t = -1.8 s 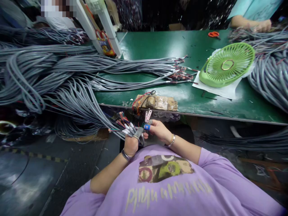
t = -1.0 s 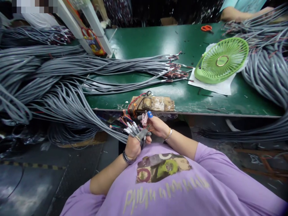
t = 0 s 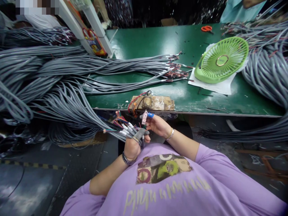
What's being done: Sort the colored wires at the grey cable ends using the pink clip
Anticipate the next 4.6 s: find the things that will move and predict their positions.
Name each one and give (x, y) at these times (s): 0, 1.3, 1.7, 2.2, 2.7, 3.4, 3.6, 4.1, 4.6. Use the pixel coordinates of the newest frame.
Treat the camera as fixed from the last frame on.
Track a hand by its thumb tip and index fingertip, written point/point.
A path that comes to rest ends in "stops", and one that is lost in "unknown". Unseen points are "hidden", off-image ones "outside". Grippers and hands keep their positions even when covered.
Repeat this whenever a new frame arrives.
bunch of grey cables with colored wire ends: (129, 131) (135, 135) (131, 135) (127, 130) (132, 130) (129, 136) (125, 134) (130, 130) (128, 134)
left hand: (143, 129)/(147, 133) (149, 135)/(151, 142) (144, 134)/(147, 138) (141, 128)/(144, 132) (144, 129)/(147, 133) (141, 133)/(144, 135) (138, 131)/(140, 131) (142, 128)/(144, 130) (141, 131)/(143, 133)
right hand: (147, 112)/(142, 118) (146, 131)/(149, 131) (150, 120)/(148, 124) (148, 111)/(146, 120) (150, 108)/(141, 117) (144, 128)/(147, 128) (148, 114)/(145, 121) (146, 109)/(142, 115) (151, 109)/(143, 117)

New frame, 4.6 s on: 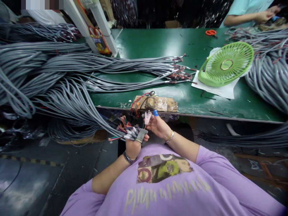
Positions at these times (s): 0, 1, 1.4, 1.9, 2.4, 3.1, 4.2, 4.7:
bunch of grey cables with colored wire ends: (130, 133) (136, 136) (135, 137) (121, 135) (121, 137) (138, 133) (134, 134) (129, 133)
left hand: (144, 131)/(146, 133) (148, 137)/(148, 143) (144, 136)/(147, 139) (130, 130)/(137, 129) (135, 137)/(140, 141) (148, 134)/(149, 143) (146, 135)/(145, 143) (142, 131)/(143, 139)
right hand: (154, 109)/(146, 117) (146, 135)/(146, 132) (147, 131)/(148, 130) (154, 126)/(154, 126) (160, 123)/(158, 122) (146, 129)/(148, 128) (139, 132)/(143, 132) (141, 128)/(145, 129)

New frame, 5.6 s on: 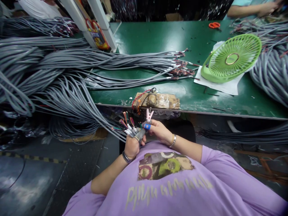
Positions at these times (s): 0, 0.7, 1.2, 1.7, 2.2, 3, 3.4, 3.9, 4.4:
bunch of grey cables with colored wire ends: (131, 131) (135, 125) (136, 124) (134, 129) (135, 125) (136, 125) (136, 125) (134, 126) (133, 130)
left hand: (144, 130)/(144, 138) (147, 129)/(146, 133) (149, 128)/(147, 133) (149, 131)/(146, 138) (150, 127)/(147, 134) (150, 127)/(148, 134) (150, 127)/(148, 133) (148, 128)/(146, 134) (148, 129)/(146, 136)
right hand: (144, 126)/(145, 127) (153, 111)/(148, 119) (152, 106)/(146, 115) (154, 107)/(145, 116) (153, 109)/(149, 116) (152, 107)/(146, 113) (152, 106)/(145, 113) (154, 106)/(146, 114) (151, 109)/(147, 115)

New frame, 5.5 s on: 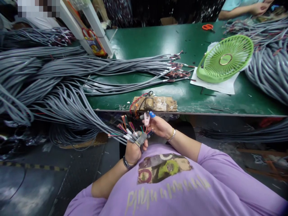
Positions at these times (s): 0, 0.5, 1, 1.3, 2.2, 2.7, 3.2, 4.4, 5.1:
right hand: (149, 111)/(143, 118) (149, 112)/(144, 118) (144, 130)/(146, 128) (144, 131)/(146, 129) (151, 118)/(148, 124) (150, 110)/(141, 119) (153, 109)/(143, 117) (152, 110)/(144, 117) (149, 111)/(141, 118)

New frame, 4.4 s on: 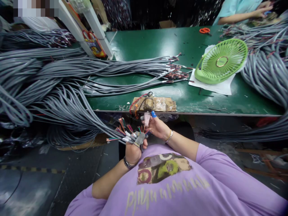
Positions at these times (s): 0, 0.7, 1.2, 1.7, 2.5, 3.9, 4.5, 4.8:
bunch of grey cables with colored wire ends: (129, 137) (130, 132) (134, 132) (129, 138) (135, 136) (129, 137) (125, 136) (132, 130)
left hand: (143, 133)/(143, 139) (143, 129)/(144, 134) (146, 130)/(147, 137) (143, 135)/(144, 139) (146, 134)/(148, 141) (143, 133)/(145, 138) (140, 132)/(144, 137) (147, 130)/(149, 135)
right hand: (152, 110)/(144, 117) (149, 111)/(141, 118) (149, 110)/(143, 118) (151, 114)/(144, 124) (151, 124)/(147, 131) (142, 128)/(144, 130) (151, 118)/(148, 124) (150, 113)/(145, 123)

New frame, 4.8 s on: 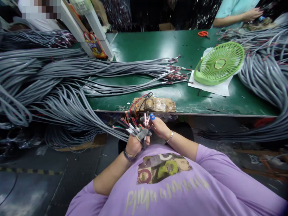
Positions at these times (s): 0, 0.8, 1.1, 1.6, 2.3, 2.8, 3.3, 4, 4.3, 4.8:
bunch of grey cables with colored wire ends: (132, 130) (132, 132) (129, 135) (134, 133) (128, 138) (131, 134) (131, 136) (137, 139) (134, 139) (130, 138)
left hand: (147, 130)/(149, 135) (147, 131)/(149, 137) (145, 133)/(148, 137) (146, 130)/(148, 135) (142, 132)/(145, 136) (144, 130)/(146, 134) (144, 132)/(146, 137) (150, 138)/(149, 143) (147, 136)/(148, 144) (143, 132)/(147, 136)
right hand: (150, 114)/(145, 123) (152, 110)/(144, 118) (149, 113)/(144, 118) (149, 111)/(144, 118) (150, 112)/(144, 118) (150, 110)/(142, 117) (152, 109)/(144, 118) (146, 133)/(147, 134) (145, 133)/(146, 135) (152, 118)/(146, 126)

